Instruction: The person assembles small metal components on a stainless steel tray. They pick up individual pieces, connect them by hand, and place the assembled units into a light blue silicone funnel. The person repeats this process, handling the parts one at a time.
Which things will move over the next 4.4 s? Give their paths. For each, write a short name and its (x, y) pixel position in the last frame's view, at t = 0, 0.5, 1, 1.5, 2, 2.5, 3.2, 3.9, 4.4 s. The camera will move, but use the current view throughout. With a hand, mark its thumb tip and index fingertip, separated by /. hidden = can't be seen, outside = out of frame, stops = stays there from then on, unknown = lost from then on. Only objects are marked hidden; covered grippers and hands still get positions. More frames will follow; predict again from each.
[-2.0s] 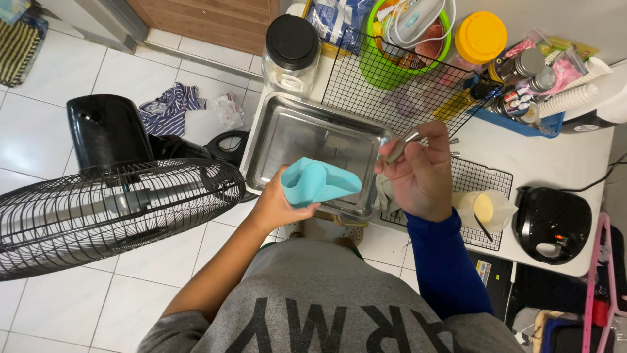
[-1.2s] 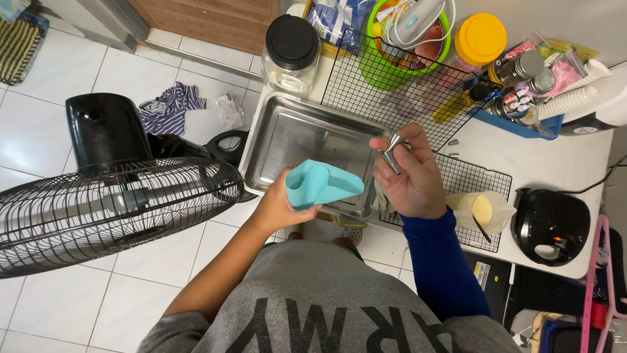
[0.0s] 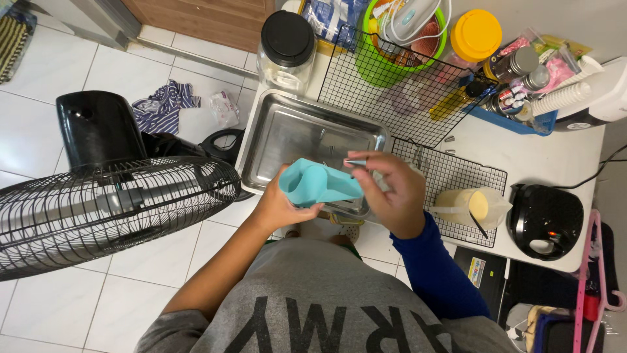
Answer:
light blue silicone piping bag (funnel): (315, 183) (308, 182) (310, 154) (272, 158) (284, 155) (286, 168) (290, 165) (294, 152) (285, 163)
small metal piping tips: (356, 163) hidden hidden hidden (273, 142) (268, 151) (270, 154) (277, 138) (269, 147)
small metal piping tips: hidden hidden hidden hidden hidden (313, 146) (329, 143) hidden hidden
left hand: (321, 207)/(307, 167) (320, 203)/(303, 165) (318, 183)/(291, 144) (245, 123)/(292, 120) (254, 127)/(291, 128) (254, 140)/(283, 140) (254, 141)/(276, 142) (262, 126)/(291, 125) (253, 136)/(278, 136)
right hand: (356, 171)/(363, 166) (338, 190)/(345, 188) (323, 160)/(326, 153) (305, 186)/(301, 176) (327, 152)/(334, 145) (320, 142)/(319, 139) (331, 141)/(330, 134) (322, 150)/(326, 130) (300, 182)/(294, 173)

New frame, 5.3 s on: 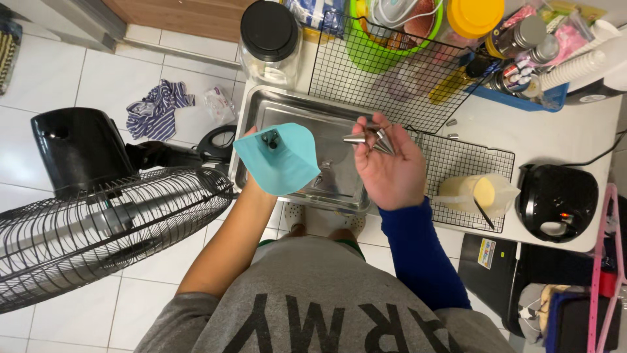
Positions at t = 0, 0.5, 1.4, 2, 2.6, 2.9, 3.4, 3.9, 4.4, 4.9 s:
light blue silicone piping bag (funnel): (279, 158) (295, 154) (301, 152) (309, 156) (312, 159) (311, 160) (308, 162) (301, 165) (301, 165) (311, 170)
small metal piping tips: (270, 139) (279, 138) (281, 136) (288, 141) (294, 140) (289, 145) (287, 146) (288, 144) (288, 146) (294, 153)
small metal piping tips: (370, 140) (369, 141) (367, 144) (365, 153) (353, 150) (371, 144) (380, 148) (390, 136) (385, 141) (383, 147)
left hand: (256, 124)/(288, 125) (267, 125)/(301, 124) (265, 123)/(305, 120) (271, 126)/(308, 127) (279, 127)/(320, 127) (274, 129)/(310, 129) (271, 131)/(307, 131) (268, 133)/(304, 132) (268, 135)/(301, 133) (278, 139)/(312, 140)
right hand: (400, 126)/(378, 120) (395, 132)/(378, 128) (376, 135)/(363, 127) (370, 139)/(358, 129) (365, 147)/(366, 128) (385, 123)/(372, 124) (382, 138)/(375, 126) (394, 141)/(400, 121) (387, 141)/(391, 127) (381, 153)/(388, 136)

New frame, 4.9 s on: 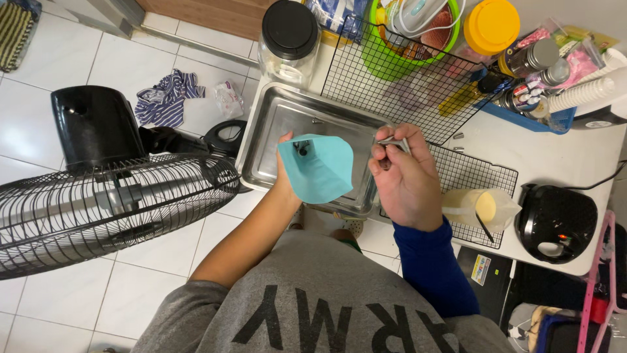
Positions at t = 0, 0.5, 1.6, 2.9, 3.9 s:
light blue silicone piping bag (funnel): (317, 168) (322, 169) (318, 160) (284, 209) (283, 211)
small metal piping tips: (303, 149) (306, 150) (306, 141) (275, 193) (275, 192)
small metal piping tips: (394, 147) (367, 155) (377, 128) hidden (328, 174)
left hand: (288, 134)/(321, 138) (293, 134)/(328, 138) (293, 126)/(331, 129) (262, 178)/(285, 180) (262, 175)/(289, 182)
right hand: (391, 152)/(400, 137) (360, 154)/(357, 142) (441, 122)/(365, 129) (324, 142)/(323, 139) (331, 176)/(334, 166)

